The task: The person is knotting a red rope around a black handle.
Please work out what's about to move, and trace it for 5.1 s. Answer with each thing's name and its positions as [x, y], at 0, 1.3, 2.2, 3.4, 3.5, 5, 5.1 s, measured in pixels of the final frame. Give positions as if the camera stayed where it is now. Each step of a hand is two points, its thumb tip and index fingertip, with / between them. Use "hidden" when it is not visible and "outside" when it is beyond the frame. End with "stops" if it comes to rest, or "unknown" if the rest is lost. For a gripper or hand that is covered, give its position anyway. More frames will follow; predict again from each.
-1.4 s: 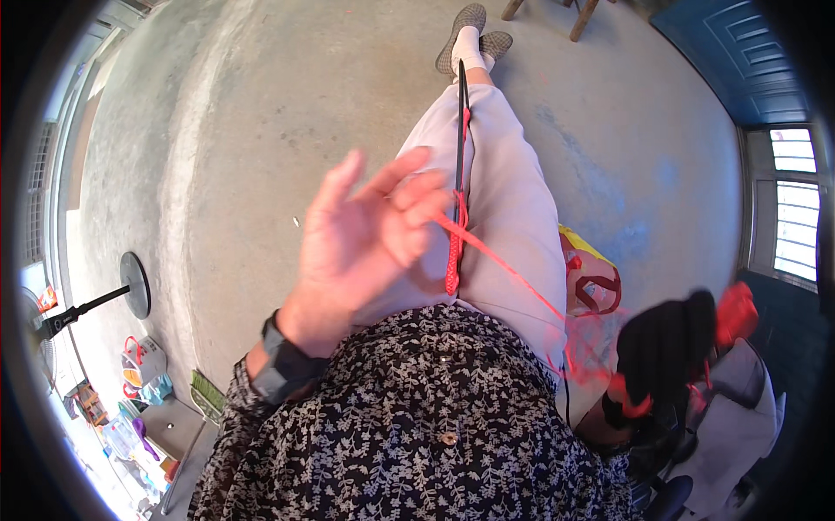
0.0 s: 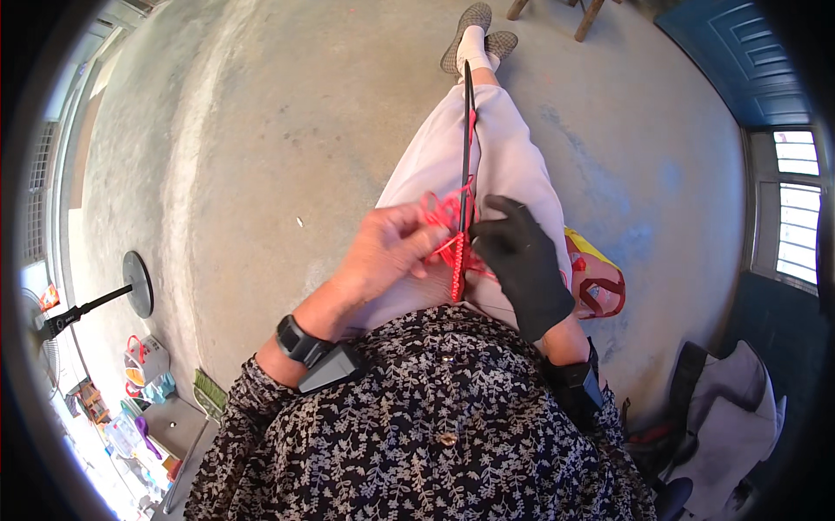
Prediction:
red rope: [450, 228] [427, 219] [464, 233] [441, 297] [434, 296] [344, 177] [192, 163]
left hand: [438, 225]/[444, 229] [445, 250]/[438, 213] [427, 234]/[437, 218] [322, 264]/[368, 265] [327, 277]/[367, 276] [286, 148]/[309, 145] [95, 169]/[123, 103]
right hand: [480, 246]/[492, 203] [597, 215]/[583, 210] [516, 230]/[514, 223] [458, 263]/[460, 254] [453, 265]/[456, 257] [540, 204]/[527, 189] [498, 205]/[516, 164]

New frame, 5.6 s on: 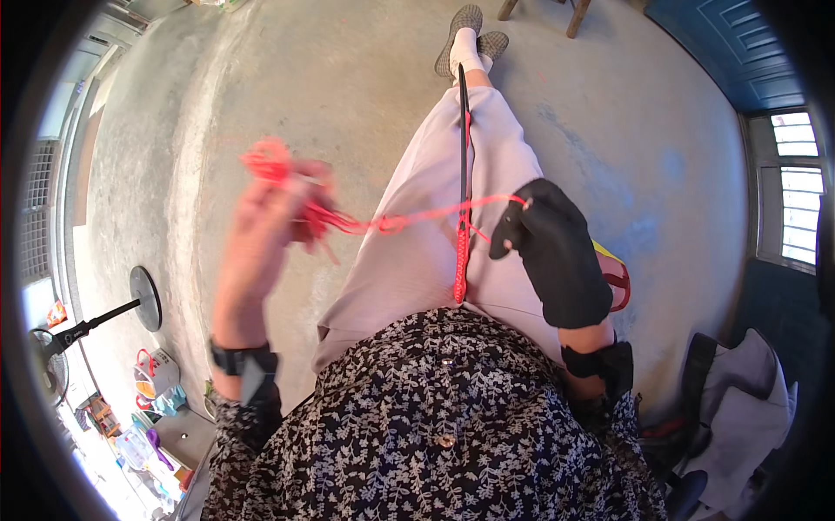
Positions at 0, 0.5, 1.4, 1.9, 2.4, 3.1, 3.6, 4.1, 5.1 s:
red rope: [320, 211] [442, 220] [623, 284] [518, 282] [508, 285] [475, 273] [466, 262] [304, 193] [443, 224]
left hand: [304, 181]/[318, 168] [459, 246]/[449, 218] [451, 240]/[475, 205] [342, 211]/[396, 217] [359, 284]/[381, 300] [452, 252]/[460, 234] [457, 257]/[463, 247] [222, 145]/[260, 144] [454, 258]/[444, 228]
right hand: [525, 203]/[512, 213] [554, 223]/[548, 204] [692, 254]/[655, 206] [496, 252]/[490, 257] [492, 241]/[481, 246] [472, 233]/[468, 218] [476, 228]/[474, 213] [519, 198]/[534, 166] [539, 262]/[531, 255]

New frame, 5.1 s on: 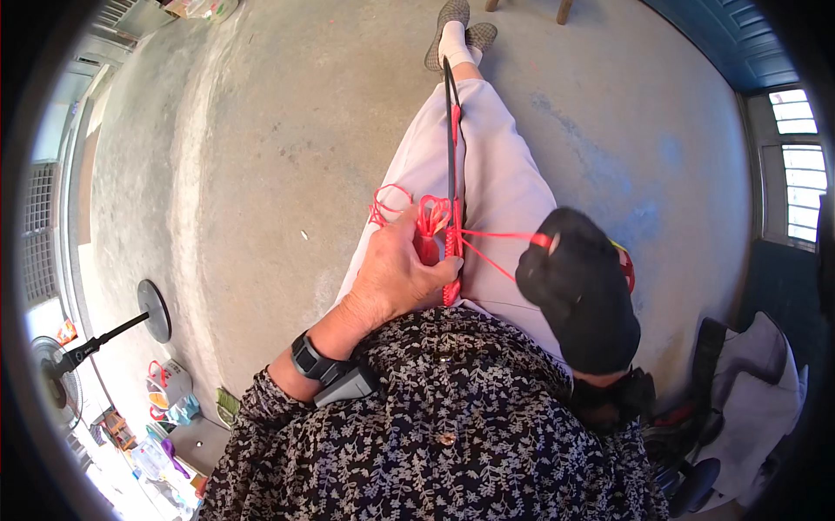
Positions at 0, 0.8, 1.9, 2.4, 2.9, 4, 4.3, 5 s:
red rope: [431, 224] [465, 215] [453, 252] [447, 252] [449, 254] [437, 271] [436, 281] [538, 243]
black hanger-shaped handle frame: [453, 176] [453, 173] [444, 177] [438, 176] [439, 178] [430, 179] [429, 177] [443, 179]
left hand: [447, 256]/[434, 227] [425, 235]/[431, 209] [387, 216]/[394, 203] [389, 254]/[392, 261] [338, 245]/[334, 223] [417, 211]/[427, 222] [426, 230]/[430, 241] [343, 221]/[380, 198]
right hand: [531, 256]/[522, 249] [513, 204]/[502, 204] [437, 286]/[447, 275] [432, 286]/[442, 276] [433, 284]/[446, 274] [423, 309]/[445, 285] [423, 312]/[446, 292] [573, 190]/[559, 190]

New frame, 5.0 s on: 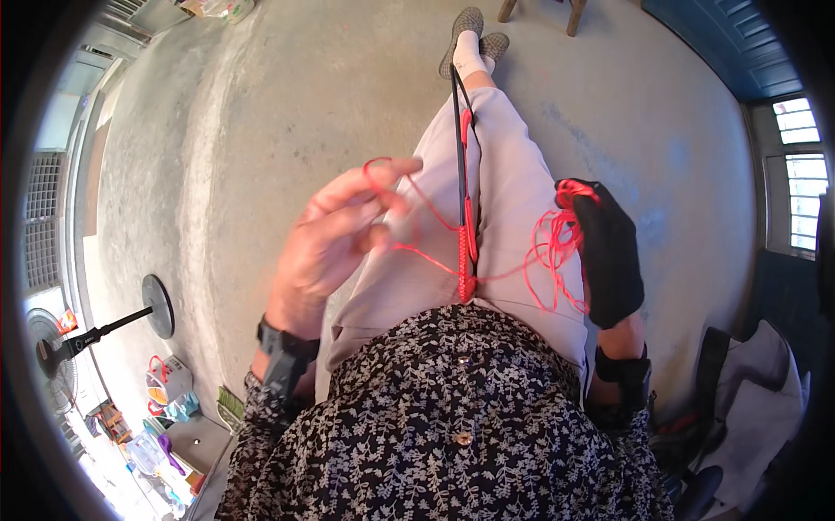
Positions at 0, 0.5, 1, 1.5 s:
red rope: [551, 241] [519, 241] [482, 232] [582, 236]
left hand: [370, 214]/[404, 195] [324, 181]/[324, 168] [470, 222]/[472, 221] [525, 246]/[523, 243]
right hand: [583, 194]/[569, 194] [513, 251]/[520, 198] [503, 258]/[500, 224] [619, 200]/[587, 180]

